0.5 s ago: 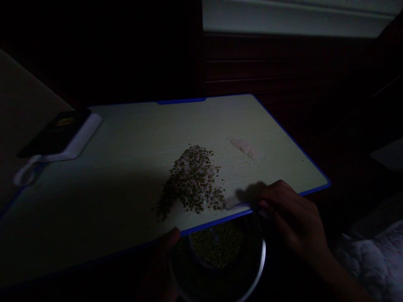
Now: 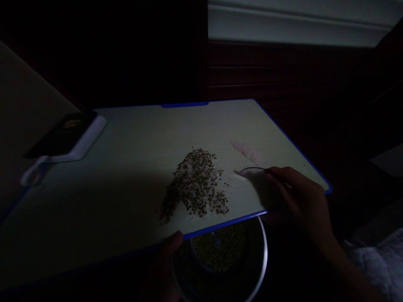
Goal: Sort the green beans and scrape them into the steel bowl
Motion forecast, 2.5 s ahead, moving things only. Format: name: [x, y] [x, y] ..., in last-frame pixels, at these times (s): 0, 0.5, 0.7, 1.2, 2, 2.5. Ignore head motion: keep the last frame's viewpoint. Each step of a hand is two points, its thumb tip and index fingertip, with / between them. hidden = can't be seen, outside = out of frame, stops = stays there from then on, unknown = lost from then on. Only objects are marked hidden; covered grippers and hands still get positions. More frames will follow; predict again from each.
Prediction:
metal spoon: [251, 169] [255, 153] [246, 179] [243, 173] [244, 199] [246, 215]
right hand: [271, 182]/[265, 176] [270, 168]/[266, 164] [269, 189]/[263, 186] [265, 182]/[259, 179] [269, 205]/[262, 202] [275, 216]/[268, 216]

